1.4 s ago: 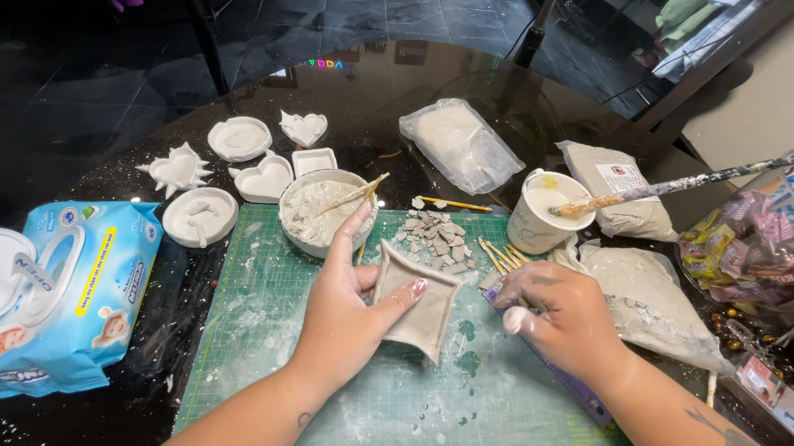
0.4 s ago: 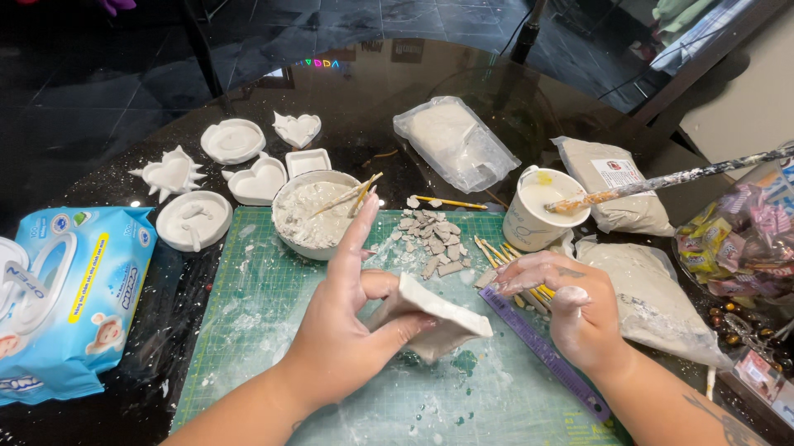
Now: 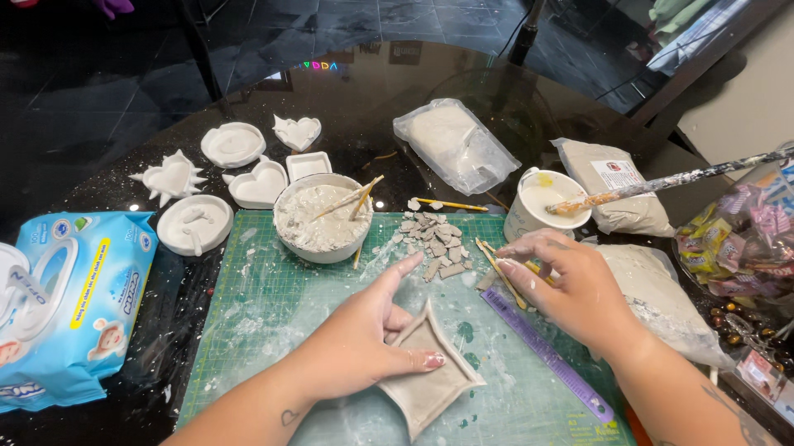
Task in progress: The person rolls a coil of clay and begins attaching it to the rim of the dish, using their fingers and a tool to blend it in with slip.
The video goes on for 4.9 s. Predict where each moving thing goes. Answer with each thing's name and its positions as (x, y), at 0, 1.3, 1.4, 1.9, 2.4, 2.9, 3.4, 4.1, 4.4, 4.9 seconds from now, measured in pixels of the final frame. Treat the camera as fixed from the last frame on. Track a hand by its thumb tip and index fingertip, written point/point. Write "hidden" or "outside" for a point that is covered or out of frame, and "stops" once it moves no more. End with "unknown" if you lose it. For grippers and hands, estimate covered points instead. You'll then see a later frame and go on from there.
yellow stick with clay-coated tip: (362, 201) (343, 198) (337, 204) (341, 194) (325, 204) (317, 212) (313, 213) (303, 210) (303, 211) (312, 205)
left hand: (438, 364)/(421, 255) (439, 360)/(429, 275) stops
right hand: (503, 271)/(498, 264) (371, 169)/(365, 188) (365, 178)/(361, 201) (379, 160)/(369, 181) (360, 178)/(356, 197) (349, 183)/(346, 206) (343, 175)/(342, 202) (333, 175)/(329, 201) (334, 176)/(330, 205) (350, 162)/(342, 189)

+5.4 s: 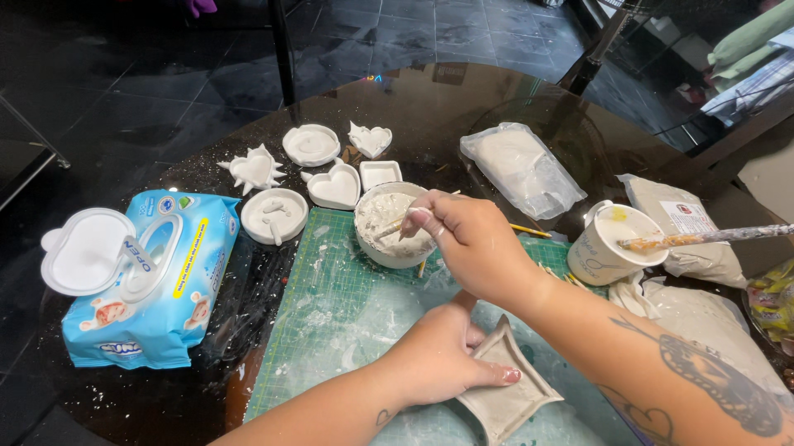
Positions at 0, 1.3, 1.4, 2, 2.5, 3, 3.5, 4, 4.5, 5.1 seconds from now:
four-pointed clay dish: (505, 380) (508, 353) (506, 340) (521, 337) (533, 365) (531, 367) (532, 366) (530, 365) (534, 369) (537, 377)
yellow stick with clay-coated tip: (403, 228) (555, 202) (611, 229) (640, 323) (601, 339) (592, 344) (595, 342) (620, 348) (596, 357) (599, 355)
left hand: (514, 379)/(494, 307) (511, 353)/(495, 275) (508, 339)/(487, 267) (500, 334)/(490, 274) (524, 366)/(505, 261) (525, 368)/(510, 263) (522, 366)/(509, 263) (518, 366)/(514, 282) (521, 367)/(515, 273) (514, 371)/(528, 289)
right hand: (416, 213)/(407, 233) (606, 202)/(589, 201) (660, 232)/(650, 234) (674, 285)/(644, 257) (608, 292)/(567, 262) (595, 298)/(552, 269) (601, 297)/(561, 264) (629, 297)/(597, 261) (591, 306)/(561, 288) (591, 306)/(570, 280)

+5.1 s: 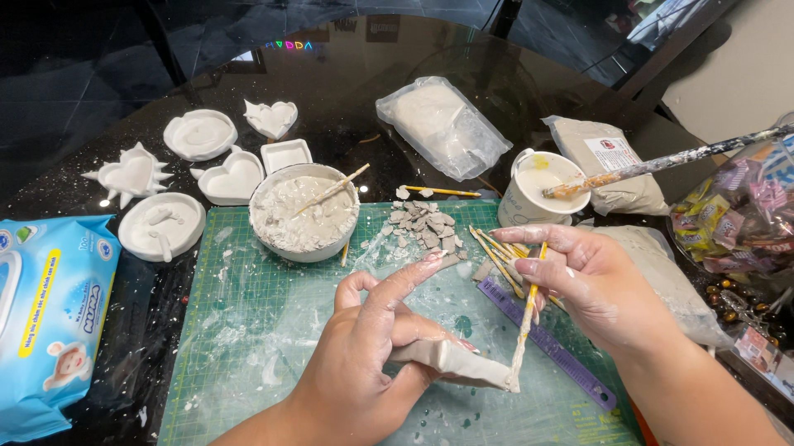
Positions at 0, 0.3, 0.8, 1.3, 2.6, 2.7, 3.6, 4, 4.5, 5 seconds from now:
four-pointed clay dish: (454, 363) (456, 366) (460, 367) (458, 368) (438, 331) (438, 332) (443, 341) (445, 342) (450, 349) (444, 339)
yellow stick with clay-coated tip: (528, 315) (531, 315) (530, 321) (525, 323) (535, 308) (544, 306) (522, 309) (526, 304) (530, 293) (469, 184)
left hand: (434, 357)/(434, 268) (437, 358)/(437, 273) (438, 359)/(439, 277) (438, 362)/(442, 275) (436, 330)/(384, 222) (437, 331)/(386, 224) (440, 343)/(390, 228) (444, 346)/(390, 228) (445, 351)/(393, 231) (443, 343)/(424, 256)
right hand: (515, 266)/(495, 241) (517, 266)/(497, 239) (511, 273)/(495, 248) (498, 277)/(489, 249) (568, 258)/(557, 268) (575, 255)/(561, 265) (536, 270)/(547, 261) (541, 272)/(544, 257) (550, 267)/(563, 250) (490, 175)/(488, 174)

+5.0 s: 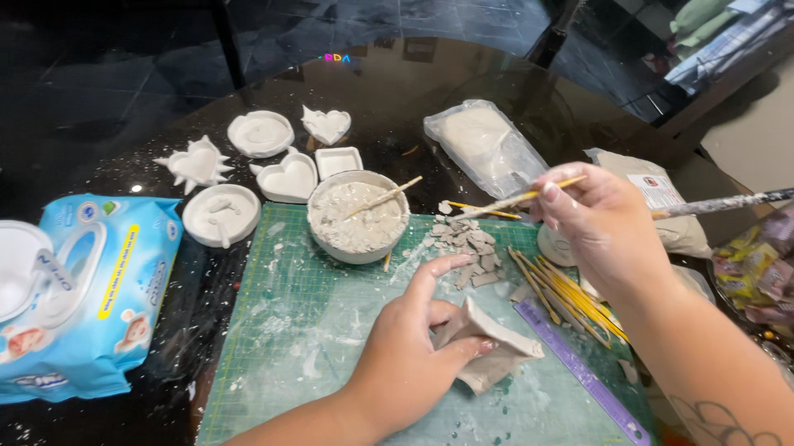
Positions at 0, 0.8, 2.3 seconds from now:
yellow stick with clay-coated tip: (519, 198) (387, 193) (372, 202)
right hand: (541, 191)/(539, 190) (387, 179)/(383, 195) (384, 180)/(382, 192)

